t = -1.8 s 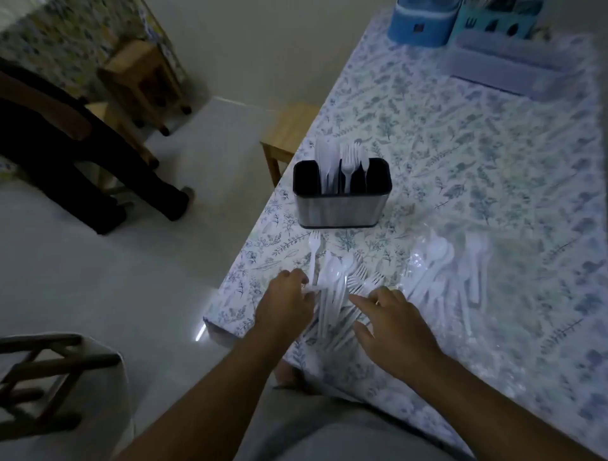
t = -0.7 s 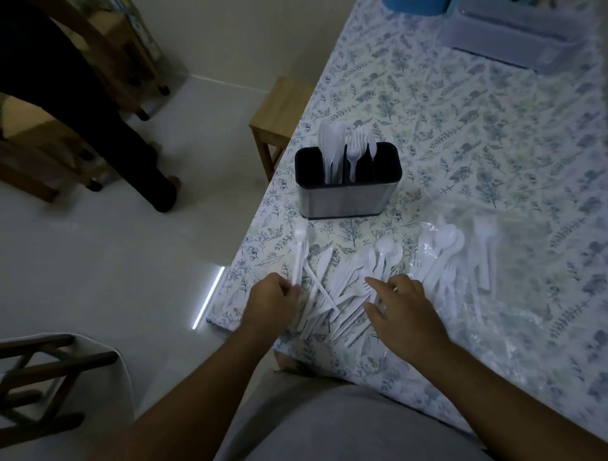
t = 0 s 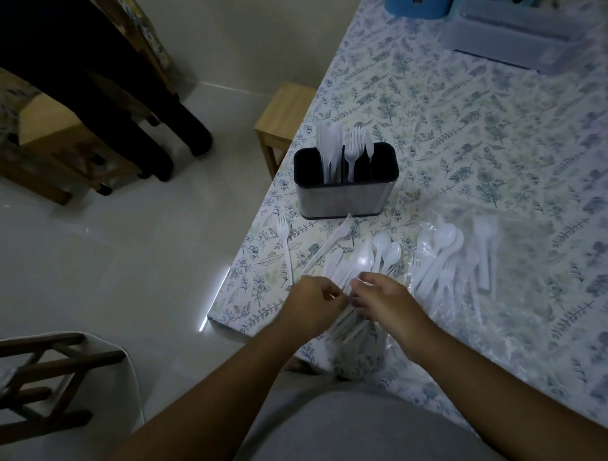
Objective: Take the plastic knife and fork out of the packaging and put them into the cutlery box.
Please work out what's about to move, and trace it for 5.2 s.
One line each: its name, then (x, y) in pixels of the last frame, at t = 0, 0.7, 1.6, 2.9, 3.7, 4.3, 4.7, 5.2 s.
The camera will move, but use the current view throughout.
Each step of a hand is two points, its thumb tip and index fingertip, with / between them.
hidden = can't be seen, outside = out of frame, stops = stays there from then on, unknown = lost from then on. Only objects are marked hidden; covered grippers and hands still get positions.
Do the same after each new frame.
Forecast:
bunch of white plastic knives: (344, 276) (379, 298) (372, 298) (392, 303) (413, 314) (403, 319) (409, 315) (403, 311)
left hand: (346, 293)/(342, 302) (331, 292)/(319, 299) (333, 296)/(315, 300) (349, 295)/(346, 306) (366, 312)/(355, 306) (373, 328)/(364, 326) (343, 305)/(345, 292) (332, 289)/(332, 273)
right hand: (353, 282)/(351, 283) (367, 300)/(355, 296) (356, 293)/(349, 297) (369, 290)/(366, 293) (397, 299)/(397, 298) (382, 299)/(383, 301) (392, 296)/(393, 297) (386, 299)/(388, 293)

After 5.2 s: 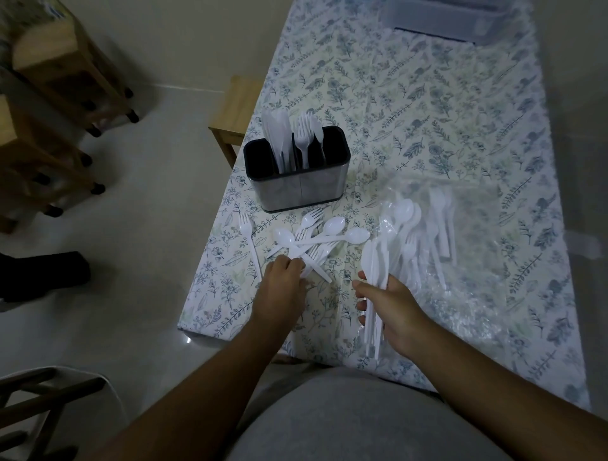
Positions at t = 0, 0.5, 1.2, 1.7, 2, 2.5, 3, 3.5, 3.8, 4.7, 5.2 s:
bunch of white plastic knives: (374, 290) (374, 288) (371, 285) (360, 282) (358, 271) (358, 225) (383, 247) (357, 228) (344, 224) (279, 110) (278, 144)
left hand: (301, 279)/(300, 263) (305, 273)/(308, 263) (307, 281)/(299, 285) (318, 315)/(302, 328) (342, 292)/(332, 304) (323, 245)/(353, 245) (333, 266)/(322, 238) (353, 244)/(358, 264) (349, 240)/(355, 257) (272, 128)/(265, 147) (249, 171)/(256, 152)
right hand: (353, 281)/(356, 275) (354, 278)/(355, 272) (352, 281)/(352, 273) (342, 279)/(339, 281) (337, 266)/(334, 266) (336, 240)/(334, 232) (371, 252)/(369, 259) (369, 234)/(349, 248) (358, 239)/(338, 247) (285, 130)/(281, 141) (307, 161)/(309, 140)

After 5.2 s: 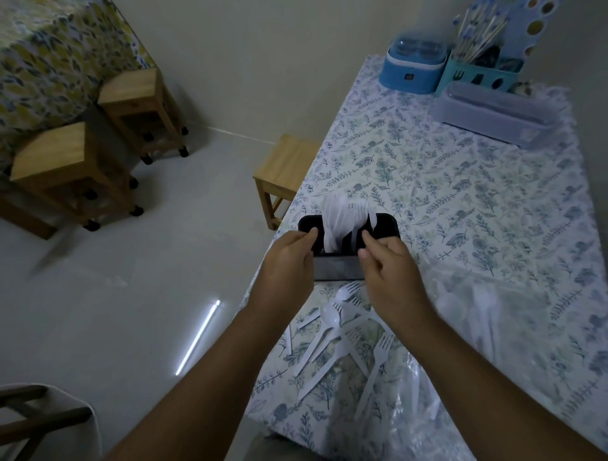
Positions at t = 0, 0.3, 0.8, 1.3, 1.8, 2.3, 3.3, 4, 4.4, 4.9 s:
bunch of white plastic forks: (334, 344) (334, 344) (370, 363) (426, 366) (415, 377) (404, 376) (396, 380) (381, 374) (375, 367) (386, 371)
left hand: (305, 249)/(314, 232) (287, 320)/(278, 325) (358, 365)/(356, 374) (356, 313)/(354, 304) (380, 359)/(374, 374) (333, 369)/(332, 367) (383, 373)/(383, 363) (297, 343)/(298, 330) (364, 373)/(377, 356) (305, 314)/(306, 307)
right hand: (363, 250)/(366, 228) (355, 322)/(350, 306) (360, 336)/(355, 336) (408, 354)/(398, 358) (402, 366)/(390, 367) (389, 369)/(382, 376) (389, 375)/(370, 373) (375, 373)/(364, 366) (366, 364)/(353, 359) (378, 368)/(371, 362)

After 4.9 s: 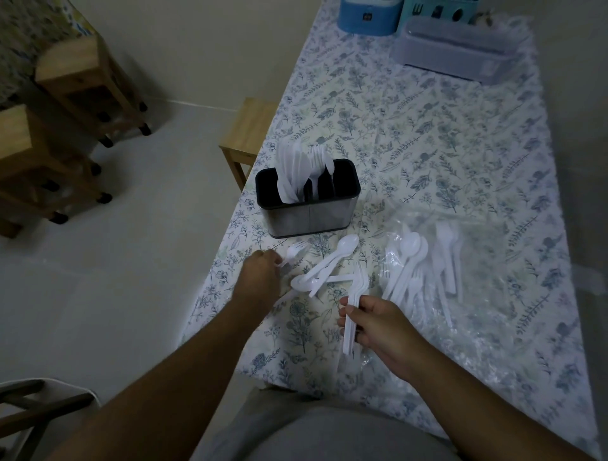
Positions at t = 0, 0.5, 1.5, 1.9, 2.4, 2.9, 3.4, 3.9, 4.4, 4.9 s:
bunch of white plastic forks: (353, 309) (344, 308) (334, 155) (315, 170) stops
bunch of white plastic spoons: (327, 265) (327, 265) (327, 265) (327, 265) (327, 265) (342, 270) (353, 275) (394, 304) (385, 268) (352, 235)
left hand: (275, 269)/(277, 263) (273, 303)/(275, 292) (322, 171)/(325, 155) (306, 194)/(312, 185) (284, 313)/(283, 316) (300, 294)/(303, 296) (336, 270)/(335, 272) (343, 243)/(342, 248) (373, 245)/(370, 246) (348, 220)/(359, 220)
right hand: (347, 308)/(340, 304) (337, 314)/(330, 310) (330, 173)/(325, 185) (334, 195)/(344, 176) (347, 307)/(341, 299) (339, 309)/(333, 308) (357, 299)/(348, 297) (390, 300)/(380, 289) (387, 261)/(373, 248) (356, 234)/(354, 214)

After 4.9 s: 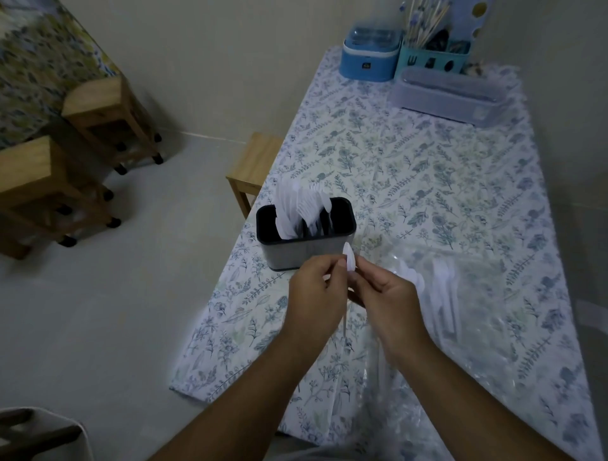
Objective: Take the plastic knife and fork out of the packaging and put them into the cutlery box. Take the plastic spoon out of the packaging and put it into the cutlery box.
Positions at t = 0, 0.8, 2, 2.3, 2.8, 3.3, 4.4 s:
bunch of white plastic spoons: (347, 273) (341, 222) stops
white plastic fork: (298, 337) (298, 337) (324, 265) (307, 199) (313, 203) hidden hidden
clear plastic bag of cutlery: (442, 323) (442, 323) (442, 323) (442, 323) (442, 323) (442, 323) (416, 321)
left hand: (342, 259)/(353, 259) (324, 230)/(329, 229) (327, 275)/(331, 268) (314, 206)/(314, 198) (313, 205)/(318, 196) (367, 348)/(379, 342) (336, 420)/(348, 384)
right hand: (350, 272)/(349, 253) (344, 244)/(345, 239) (336, 274)/(342, 260) (333, 203)/(333, 187) (328, 198)/(325, 194) (385, 305)/(379, 300) (368, 394)/(371, 396)

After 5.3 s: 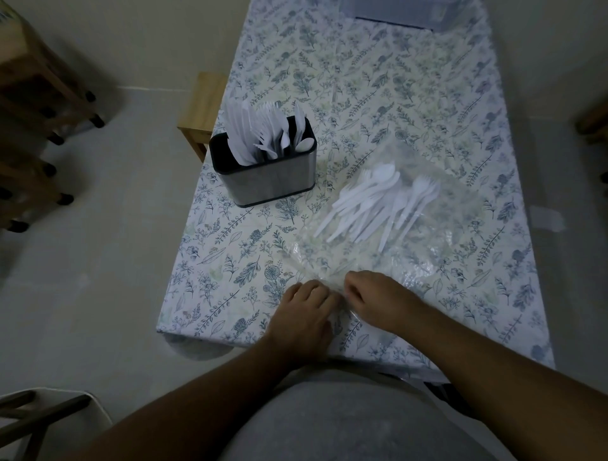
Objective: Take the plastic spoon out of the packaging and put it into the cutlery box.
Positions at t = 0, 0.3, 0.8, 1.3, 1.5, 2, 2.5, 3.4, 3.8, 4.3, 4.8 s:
clear plastic bag of cutlery: (385, 228) (383, 229) (385, 227) (380, 230) (376, 230) (354, 249) (329, 250) (331, 222) (332, 245) (320, 252) (343, 227)
left hand: (325, 328)/(334, 302) (327, 328)/(331, 300) (334, 330)/(335, 295) (319, 344)/(331, 302) (320, 342)/(334, 305) (277, 296)/(291, 295) (296, 264)/(279, 233) (307, 264)/(276, 235) (310, 272)/(281, 239) (288, 280)/(259, 248) (305, 270)/(273, 241)
right hand: (346, 294)/(354, 298) (342, 292)/(348, 301) (364, 270)/(369, 284) (368, 270)/(370, 269) (379, 260)/(378, 256) (349, 273)/(343, 264) (385, 230)/(383, 213) (382, 184)/(360, 169) (375, 225)/(372, 199) (361, 236)/(356, 227) (349, 211)/(331, 200)

